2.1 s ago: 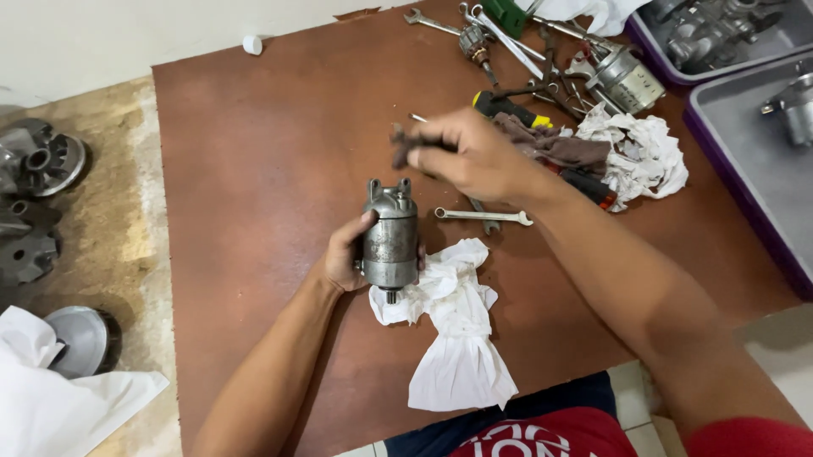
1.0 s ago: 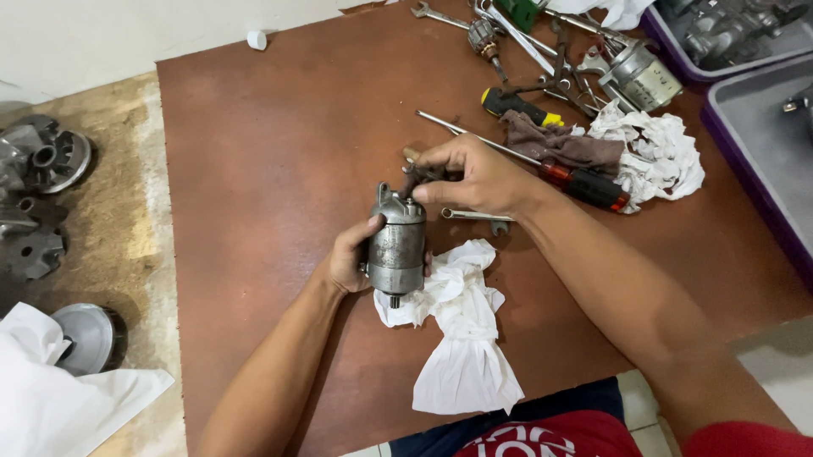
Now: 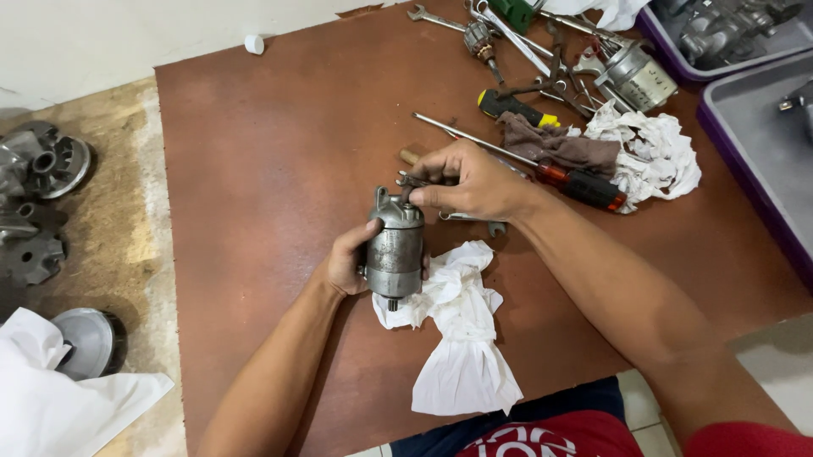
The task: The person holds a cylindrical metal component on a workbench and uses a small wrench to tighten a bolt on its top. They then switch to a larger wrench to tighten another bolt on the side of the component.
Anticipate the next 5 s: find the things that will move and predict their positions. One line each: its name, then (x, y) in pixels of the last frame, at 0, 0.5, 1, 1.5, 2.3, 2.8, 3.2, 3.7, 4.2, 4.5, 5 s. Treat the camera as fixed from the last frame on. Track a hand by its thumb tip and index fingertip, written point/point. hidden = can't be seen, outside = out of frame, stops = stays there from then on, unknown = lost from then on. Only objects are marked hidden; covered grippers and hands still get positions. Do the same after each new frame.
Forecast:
small dark wrench: (422, 182) (422, 184) (419, 184) (417, 187) (437, 158) (429, 168) (421, 178) (381, 203) (423, 101) (421, 176) (416, 169)
left hand: (374, 218)/(417, 223) (377, 219)/(416, 224) (375, 219)/(414, 223) (376, 216)/(414, 222) (370, 212)/(413, 218) (363, 207)/(409, 210) (351, 202)/(406, 211) (361, 211)/(402, 213) (367, 212)/(414, 217) stops
right hand: (418, 201)/(412, 200) (407, 209)/(406, 200) (398, 205)/(407, 199) (405, 204)/(404, 198) (431, 154)/(441, 154) (427, 164)/(427, 167) (420, 179)/(420, 180) (366, 207)/(367, 207) (399, 117)/(403, 121) (407, 198)/(413, 200) (397, 199)/(399, 195)

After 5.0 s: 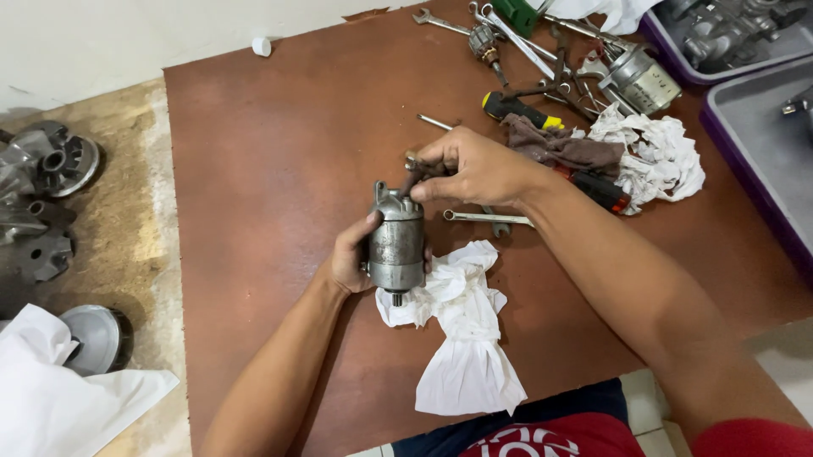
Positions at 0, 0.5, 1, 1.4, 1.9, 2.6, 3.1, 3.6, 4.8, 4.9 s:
small dark wrench: (423, 169) (423, 176) (435, 149) (461, 169) (452, 191) (343, 198) (421, 163) (449, 194) (382, 161) (422, 147)
right hand: (404, 198)/(406, 193) (409, 199)/(417, 199) (416, 162)/(426, 185) (451, 177)/(447, 173) (442, 202)/(435, 198) (362, 204)/(368, 203) (391, 164)/(412, 181) (444, 197)/(440, 196) (363, 170)/(386, 176) (389, 154)/(422, 173)

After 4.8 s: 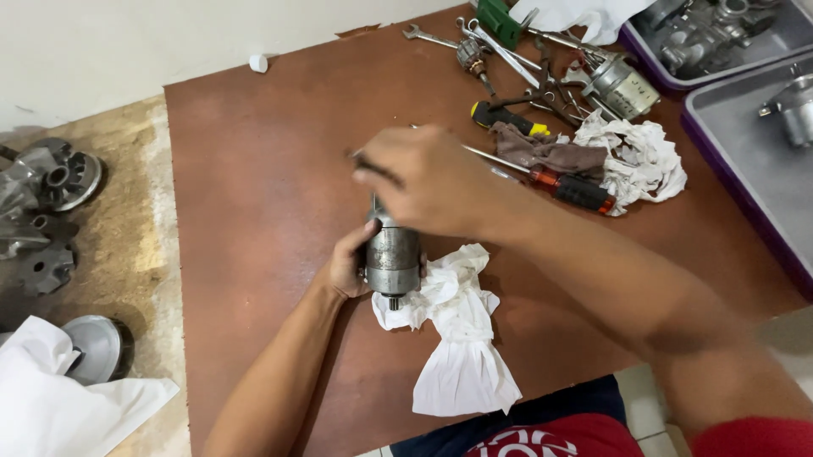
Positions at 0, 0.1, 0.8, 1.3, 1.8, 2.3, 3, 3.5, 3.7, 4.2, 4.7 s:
cylindrical metal starter motor: (393, 250) (393, 250) (394, 249) (390, 250) (389, 255) (392, 254) (396, 254) (396, 250) (397, 251) (395, 253) (394, 269)
small dark wrench: (375, 168) (413, 153) (446, 207) (440, 206) (352, 196) (329, 193) (365, 166) (447, 201) (452, 208) (443, 218) (351, 206)
left hand: (369, 221)/(411, 232) (372, 219)/(414, 228) (371, 216)/(412, 222) (363, 216)/(410, 228) (361, 218)/(410, 229) (377, 225)/(404, 220) (384, 228)/(407, 220) (377, 218)/(414, 224) (380, 219)/(413, 224) (377, 223)/(413, 225) (371, 228)/(408, 235)
right hand: (357, 176)/(380, 182) (381, 159)/(414, 178) (442, 210)/(434, 209) (431, 210)/(425, 211) (372, 195)/(384, 200) (349, 241)/(374, 199) (358, 170)/(375, 180) (449, 204)/(438, 202) (452, 213)/(440, 208) (430, 217)/(425, 214) (384, 216)/(381, 208)

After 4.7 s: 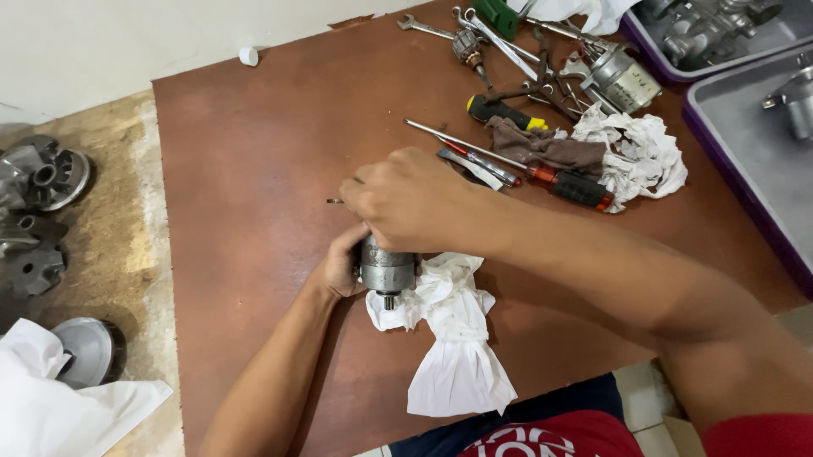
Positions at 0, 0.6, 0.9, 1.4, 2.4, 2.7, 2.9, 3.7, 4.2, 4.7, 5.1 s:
cylindrical metal starter motor: (387, 263) (393, 243) (390, 245) (389, 246) (392, 270) (396, 262) (396, 244) (395, 247) (401, 253) stops
small dark wrench: (339, 201) (441, 182) (447, 212) (452, 207) (450, 173) (449, 163) (449, 153) (462, 217) (468, 247) stops
larger silver combination wrench: (439, 215) (439, 215) (439, 215) (439, 215) (439, 215) (439, 215) (439, 215) (439, 215) (450, 211) (470, 205) (469, 188)
twisted white paper towel: (456, 333) (456, 333) (456, 333) (456, 333) (456, 333) (456, 333) (456, 333) (456, 333) (456, 333) (456, 333) (441, 321)
left hand: (363, 222)/(401, 228) (383, 221)/(400, 216) (379, 220)/(398, 212) (372, 217)/(402, 215) (378, 226)/(416, 235) (392, 226)/(405, 216) (392, 218)/(409, 211) (382, 226)/(405, 218) (411, 253)/(413, 221) (428, 274)/(431, 243) (416, 296)/(411, 253)
right hand: (373, 210)/(370, 202) (442, 183)/(431, 178) (455, 218)/(442, 215) (454, 215)/(441, 207) (384, 239)/(384, 221) (403, 214)/(409, 207) (458, 168)/(480, 162) (462, 251)/(462, 239) (484, 226)/(488, 208) (482, 226)/(490, 206) (478, 210)/(482, 191)

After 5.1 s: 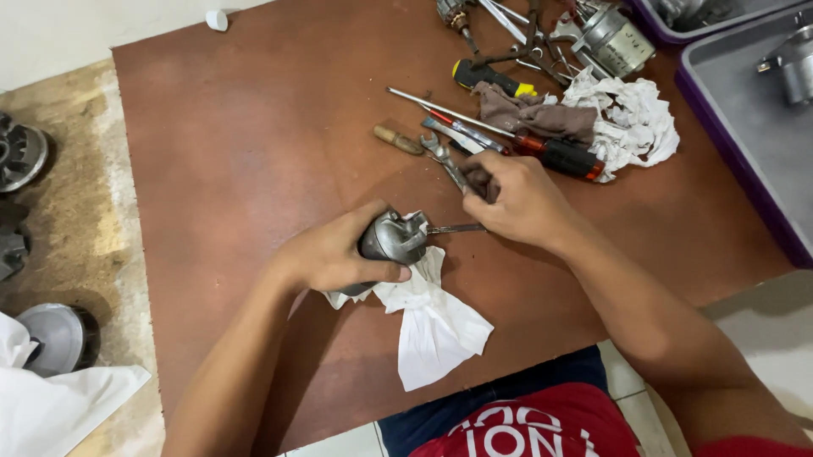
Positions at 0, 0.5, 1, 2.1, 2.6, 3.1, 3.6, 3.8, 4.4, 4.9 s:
cylindrical metal starter motor: (387, 241) (396, 252) (400, 253) (414, 266) stops
larger silver combination wrench: (457, 176) hidden hidden (400, 177) (348, 188) (334, 211) (403, 185) (412, 177) (335, 231) (410, 203)
left hand: (400, 283)/(394, 237) (407, 292)/(394, 243) (410, 288)/(397, 241) (413, 297)/(403, 246) stops
right hand: (464, 192)/(468, 171) (455, 240)/(459, 223) (444, 289)/(431, 265) (435, 174)/(435, 156) (451, 223)/(451, 197) (432, 256)/(438, 221) (432, 184)/(430, 172) (439, 171)/(439, 161) (432, 274)/(433, 251) (421, 193)/(418, 187)

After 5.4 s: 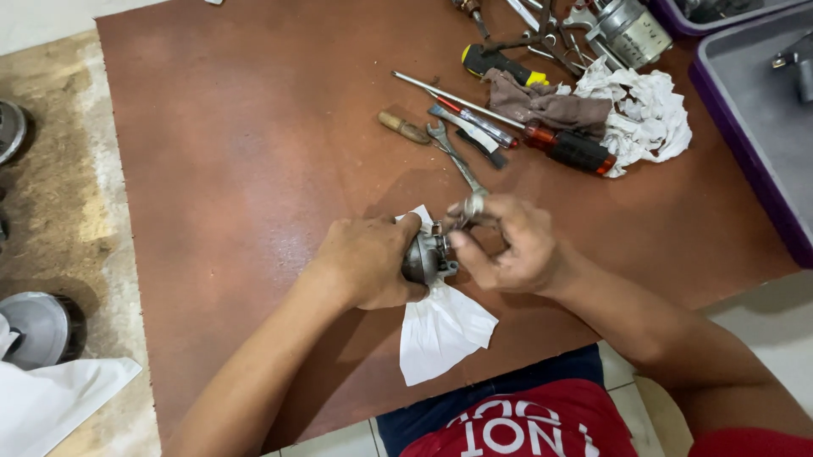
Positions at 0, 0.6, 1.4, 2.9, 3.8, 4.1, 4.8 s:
cylindrical metal starter motor: (419, 256) (420, 257) (424, 260) (422, 260) (424, 260) (424, 262) (389, 233)
larger silver combination wrench: (462, 218) (459, 251) (484, 175) (453, 263) (474, 166) (464, 220) (498, 135)
left hand: (417, 293)/(405, 239) (420, 292)/(405, 239) (419, 292)/(406, 238) (420, 292)/(407, 238) (420, 293)/(407, 241) (420, 295)/(405, 242) (398, 271)/(400, 225)
right hand: (451, 235)/(462, 209) (446, 257)/(456, 245) (473, 178)/(482, 156) (452, 264)/(438, 240) (465, 160)/(460, 162) (445, 239)/(447, 220) (492, 119)/(487, 125)

